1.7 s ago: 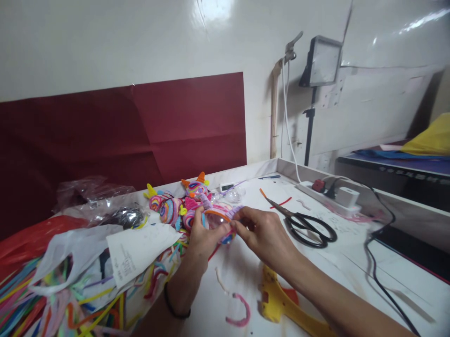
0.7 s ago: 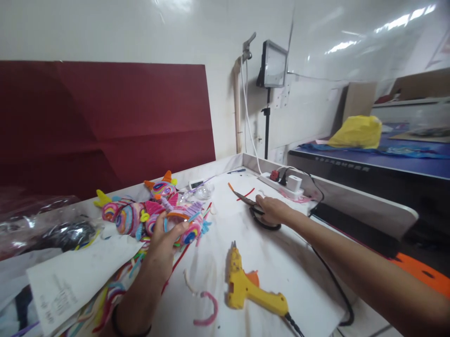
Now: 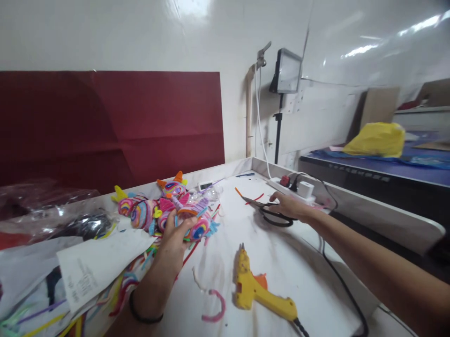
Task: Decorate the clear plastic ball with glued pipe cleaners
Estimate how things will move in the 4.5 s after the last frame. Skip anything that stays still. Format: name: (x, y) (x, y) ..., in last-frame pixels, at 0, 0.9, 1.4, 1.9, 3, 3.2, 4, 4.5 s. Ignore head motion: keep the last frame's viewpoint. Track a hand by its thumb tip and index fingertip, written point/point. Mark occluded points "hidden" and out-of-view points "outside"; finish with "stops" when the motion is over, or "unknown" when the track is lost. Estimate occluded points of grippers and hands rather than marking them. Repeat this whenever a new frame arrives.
clear plastic ball with pipe cleaners and purple ears: (191, 222) (194, 219) (184, 218) (193, 223) (198, 224) (198, 223) (203, 225) (207, 228)
black-handled scissors: (266, 211) (270, 248) (284, 226) (258, 258) (252, 253) (252, 253) (255, 253) (255, 249)
short orange pipe cleaner piece: (239, 193) (209, 198) (210, 219) (211, 242) (211, 242) (211, 242) (211, 242) hidden
left hand: (197, 218)/(186, 209) (192, 217)/(183, 209) (186, 213)/(176, 209) (193, 216)/(180, 210) (200, 218)/(192, 212) (202, 221)/(194, 213) (204, 219)/(192, 211) (207, 219)/(203, 213)
right hand: (268, 208)/(269, 204) (276, 262)/(267, 240) (283, 234)/(281, 221) (269, 269)/(257, 243) (267, 264)/(254, 239) (267, 264)/(254, 240) (272, 263)/(257, 238) (269, 260)/(257, 238)

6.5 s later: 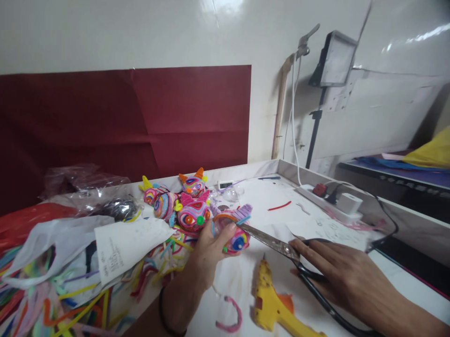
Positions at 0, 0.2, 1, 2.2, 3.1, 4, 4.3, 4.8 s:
clear plastic ball with pipe cleaners and purple ears: (230, 232) (230, 232) (231, 230) (227, 224) (234, 227) stops
black-handled scissors: (300, 262) (301, 262) (319, 245) (304, 253) stops
short blue pipe cleaner piece: (243, 221) (243, 222) (268, 192) hidden hidden hidden hidden (258, 219)
left hand: (236, 221)/(230, 218) (236, 223)/(229, 218) (236, 222)/(229, 218) (239, 229)/(214, 204) (224, 220)/(219, 204) (233, 218)/(227, 207) (229, 218)/(224, 206) (227, 221)/(223, 209)
right hand: (304, 265)/(290, 244) (303, 266)/(290, 245) (305, 248)/(296, 239) (240, 236)/(245, 241) (244, 225)/(242, 229) (248, 229)/(244, 232) (256, 238)/(251, 239) (304, 305)/(287, 291)

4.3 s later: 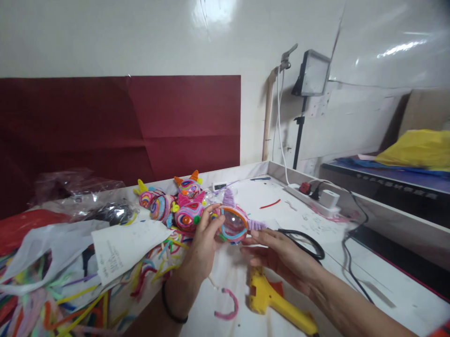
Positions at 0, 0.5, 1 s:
right hand: (248, 231)/(244, 233) (292, 287)/(278, 277) (287, 309)/(270, 297)

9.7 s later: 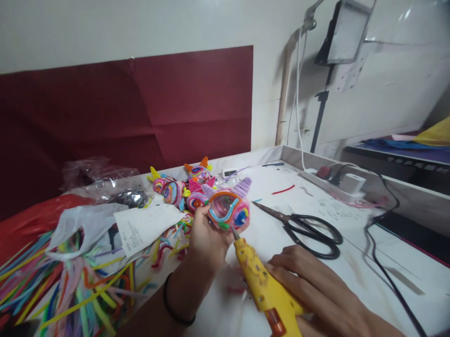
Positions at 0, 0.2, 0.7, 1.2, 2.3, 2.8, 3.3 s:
yellow hot glue gun: (267, 288) (265, 287) (265, 281) (264, 279) (290, 292) (295, 293) (299, 293)
left hand: (212, 205)/(221, 197) (211, 205)/(221, 192) (210, 205)/(221, 193) (211, 206)/(222, 195) (208, 204)/(209, 195) (217, 214)/(206, 191) (216, 213)/(205, 191)
right hand: (294, 317)/(272, 278) (298, 325)/(269, 277) (290, 290)/(267, 269) (284, 292)/(265, 269) (312, 329)/(292, 283) unknown

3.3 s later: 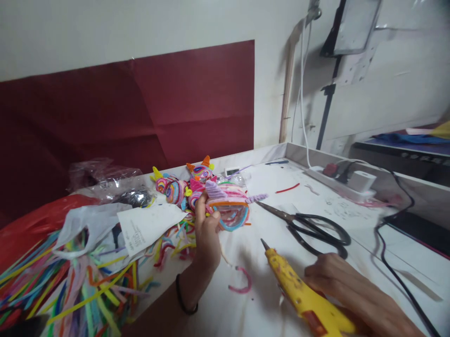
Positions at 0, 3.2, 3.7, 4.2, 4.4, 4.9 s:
clear plastic ball with pipe cleaners and purple ears: (229, 208) (213, 182) (216, 173) (220, 165) (221, 163) (221, 162)
yellow hot glue gun: (302, 296) (307, 269) stops
left hand: (216, 213)/(206, 190) (204, 178)/(204, 176) (206, 170)/(209, 168) (208, 164)/(207, 163) (209, 162)/(205, 161) (210, 160)/(204, 157)

